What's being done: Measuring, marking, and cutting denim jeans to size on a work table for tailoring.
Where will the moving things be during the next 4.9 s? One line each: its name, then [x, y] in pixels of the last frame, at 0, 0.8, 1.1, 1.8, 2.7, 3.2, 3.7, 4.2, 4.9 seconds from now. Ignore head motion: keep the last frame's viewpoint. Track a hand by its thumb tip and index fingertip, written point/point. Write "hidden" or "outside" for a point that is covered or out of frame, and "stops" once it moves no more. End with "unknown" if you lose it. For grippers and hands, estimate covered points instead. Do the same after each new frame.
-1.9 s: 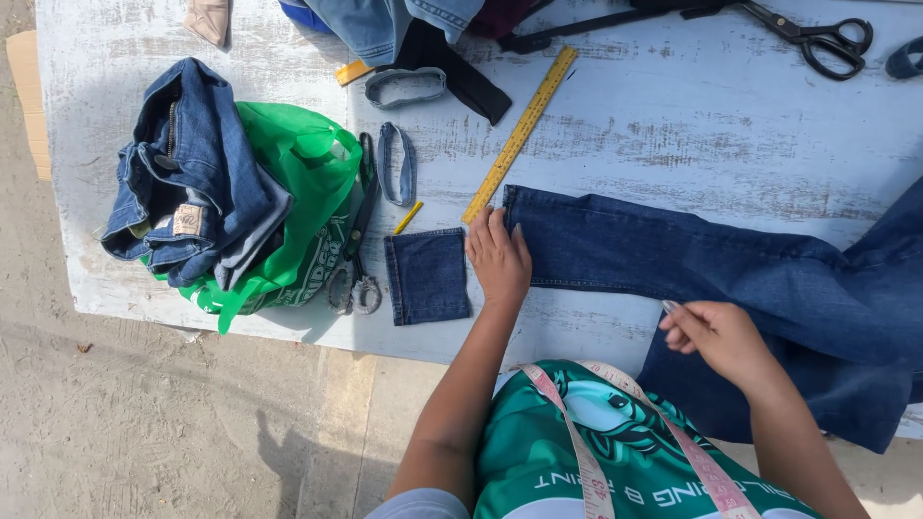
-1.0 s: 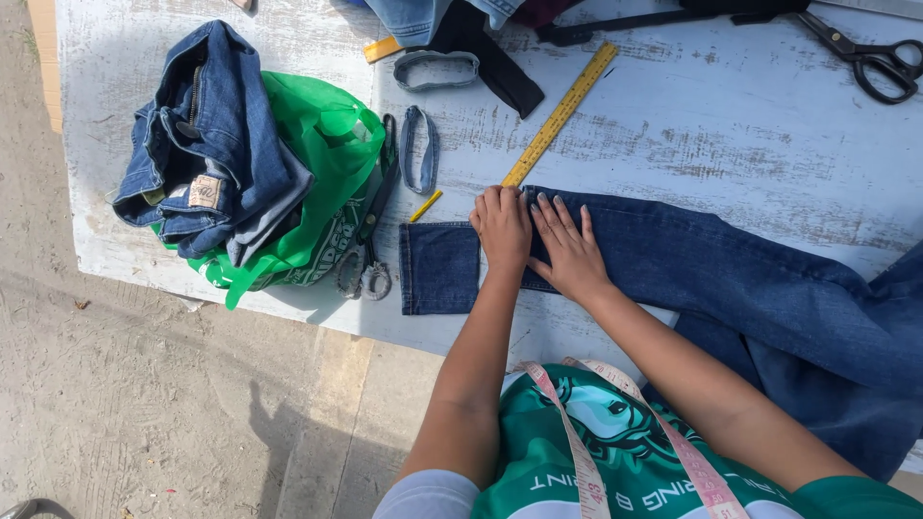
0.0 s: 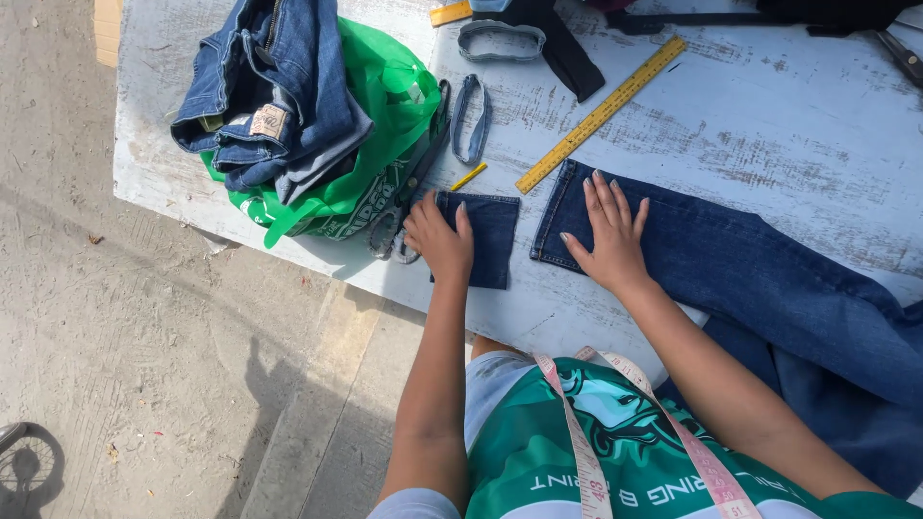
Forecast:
dark denim hem offcut: [477, 239] [598, 229] [591, 231] [560, 188] [606, 212] [641, 257] [600, 236] [601, 226] [596, 221]
left hand: [462, 210]/[438, 193] [532, 275]/[535, 247] [551, 258]/[543, 254] [500, 222]/[498, 220] [523, 239]/[495, 249] [623, 231]/[614, 193] [556, 198]/[558, 194] [576, 171]/[563, 165] [575, 167]/[558, 163]
right hand: [565, 233]/[584, 182] [673, 208]/[657, 202] [600, 196]/[580, 176] [619, 175]/[601, 164] [675, 186]/[663, 157] [630, 215]/[621, 190] [646, 202]/[638, 205] [616, 240]/[651, 200] [604, 259]/[641, 219]

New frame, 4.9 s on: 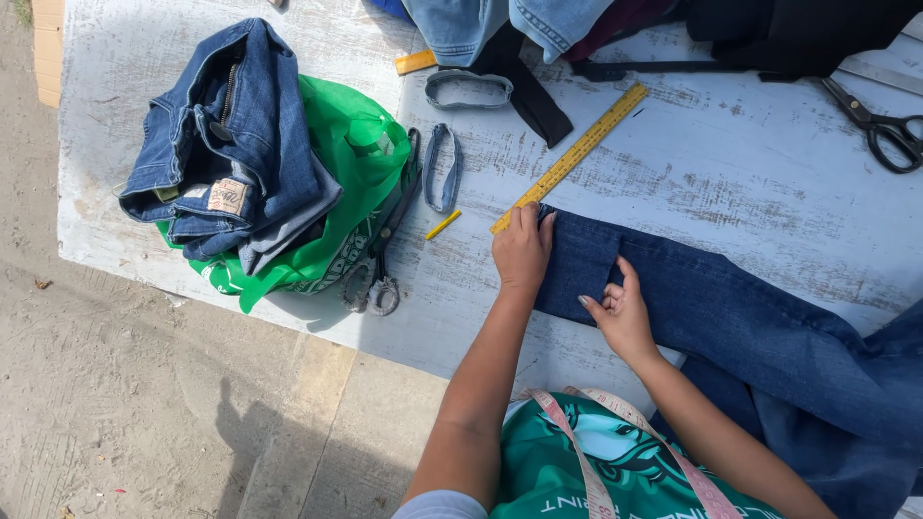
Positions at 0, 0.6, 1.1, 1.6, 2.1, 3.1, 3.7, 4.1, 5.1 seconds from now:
dark denim hem offcut: [577, 265] [575, 266] [567, 266] [562, 277] [556, 263] [553, 266] [555, 266] [560, 266] [565, 264]
left hand: [554, 214]/[537, 211] [548, 213]/[530, 210] [548, 213]/[531, 212] [549, 214]/[530, 214] [510, 294]/[501, 304] [509, 301]/[512, 304] [524, 227]/[521, 216] [537, 207]/[535, 207] [568, 284]/[578, 257]
right hand: [587, 301]/[621, 260] [587, 297]/[619, 259] [591, 279]/[600, 242] [553, 260]/[557, 226] [528, 277]/[538, 219] [517, 292]/[536, 221] [521, 297]/[539, 222] [521, 298]/[549, 228] [617, 264]/[621, 229]

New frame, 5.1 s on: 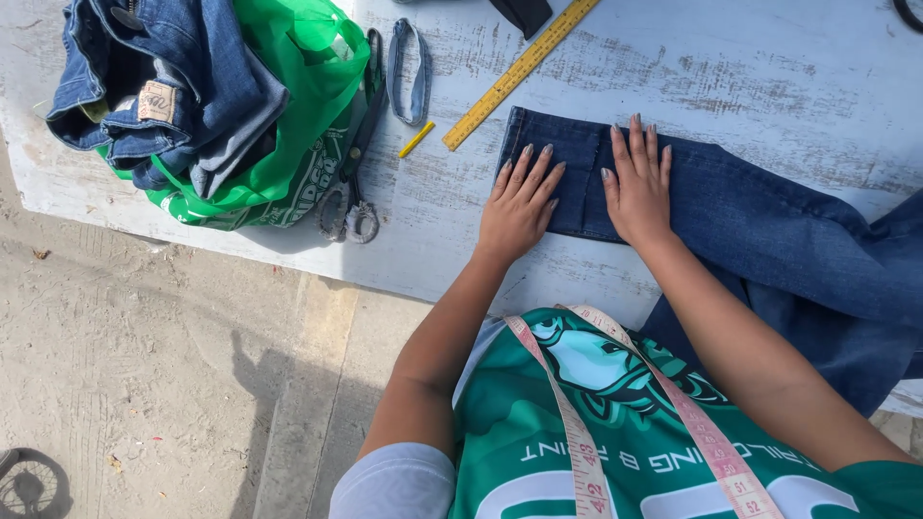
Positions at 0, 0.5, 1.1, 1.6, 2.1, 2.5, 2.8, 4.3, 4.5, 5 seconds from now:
dark denim hem offcut: [551, 173] [533, 163] stops
yellow marking crayon: [415, 138] [415, 138] [415, 138] [415, 138] [415, 138] [415, 138] [415, 138] [426, 139] [430, 156] [465, 184]
left hand: [554, 194]/[563, 162] [533, 209]/[540, 171] [472, 360]/[474, 342] [478, 381]/[473, 363] [451, 252]/[452, 241] [530, 182]/[550, 145] [546, 178]/[567, 143] [413, 156]/[408, 158] [416, 180]/[412, 157] [460, 204]/[471, 198]
right hand: [606, 167]/[610, 126] [597, 168]/[601, 124] [638, 367]/[615, 357] [590, 377]/[572, 375] [601, 237]/[597, 224] [569, 213]/[573, 217] [569, 217]/[574, 221] [516, 185]/[527, 160] [570, 189]/[585, 196] [573, 202]/[577, 211]

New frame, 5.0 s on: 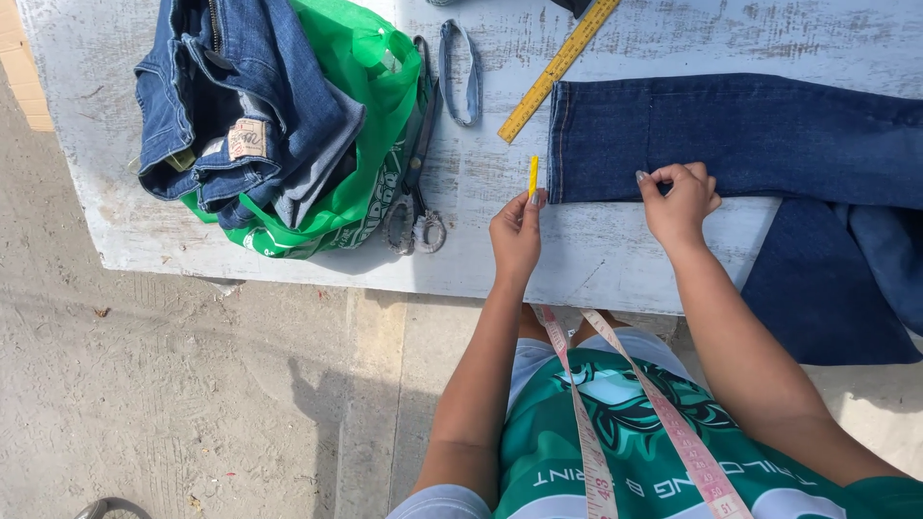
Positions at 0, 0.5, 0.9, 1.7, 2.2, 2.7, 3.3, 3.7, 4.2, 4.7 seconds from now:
yellow marking crayon: [534, 176] [534, 177] [526, 64] [642, 77] [659, 48] [653, 61] [675, 137] [658, 168] [657, 170] [687, 111]
left hand: [532, 198]/[542, 189] [532, 197]/[539, 189] [531, 89]/[539, 80] [632, 72]/[638, 68] [665, 62]/[665, 60] [659, 74]/[655, 66] [674, 142]/[681, 141] [654, 177]/[663, 175] [648, 179]/[658, 179] [683, 113]/[690, 119]
right hand: [645, 177]/[652, 186] [646, 176]/[657, 177] [547, 157]/[585, 98] [536, 158]/[570, 101] [539, 158]/[575, 90] [539, 158]/[575, 92] [534, 161]/[564, 110] [536, 155]/[568, 106] [538, 147]/[571, 97] [544, 149]/[577, 96]

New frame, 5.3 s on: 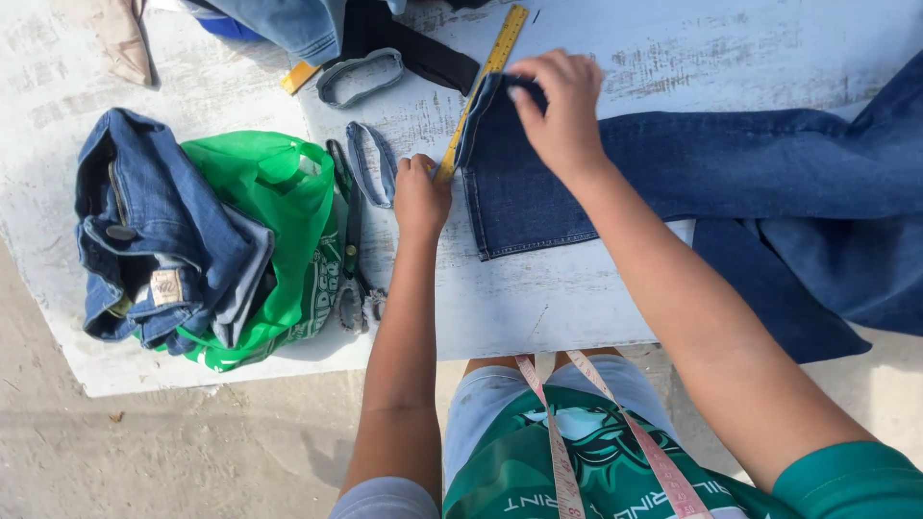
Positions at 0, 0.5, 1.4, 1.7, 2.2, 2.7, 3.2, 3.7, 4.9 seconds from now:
dark denim hem offcut: [505, 133] [556, 86] stops
yellow marking crayon: [508, 223] [465, 265] hidden hidden hidden [510, 198] [543, 153] [555, 197] [407, 202]
yellow ruler: [480, 94] [476, 163] [583, 213] [580, 216] stops
left hand: [440, 177]/[431, 168] [488, 255]/[480, 252] [602, 301]/[581, 285] [600, 305]/[580, 289] [597, 307]/[571, 291] [513, 207]/[513, 202] [546, 162]/[545, 161] [556, 219]/[558, 210] [430, 253]/[407, 236]
right hand: [514, 91]/[511, 75] [563, 190]/[554, 151] [589, 228]/[573, 162] [588, 239]/[571, 166] [580, 243]/[564, 169] [580, 242]/[564, 169] [578, 242]/[565, 167] [575, 246]/[562, 169] [561, 221]/[575, 161]

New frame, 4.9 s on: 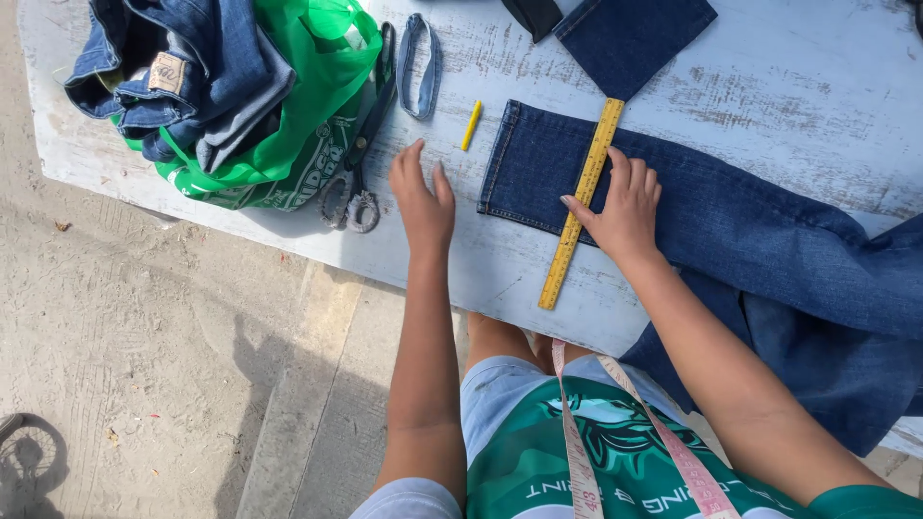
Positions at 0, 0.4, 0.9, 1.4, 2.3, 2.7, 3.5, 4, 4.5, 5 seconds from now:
yellow ruler: [581, 203] [509, 163] [437, 130] stops
scissors with cloth-wrapped handles: [358, 156] [359, 151] [367, 228] [524, 320] [549, 281] [545, 283] [549, 270] [549, 268] [553, 254] [551, 256]
left hand: [433, 173]/[418, 145] [351, 208]/[339, 187] [383, 280]/[384, 265] [521, 386]/[505, 380] [548, 348]/[540, 343] [541, 350]/[537, 346] [548, 342]/[537, 333] [542, 339]/[539, 334] [552, 325]/[545, 322] [546, 317]/[544, 321]
right hand: [567, 201]/[607, 148] [507, 151]/[534, 126] [579, 194]/[579, 156] [585, 210]/[599, 157] [585, 211]/[602, 157] [585, 212]/[602, 157] [585, 213]/[590, 165] [584, 213]/[587, 167] [583, 216]/[600, 160] [583, 216]/[603, 157]

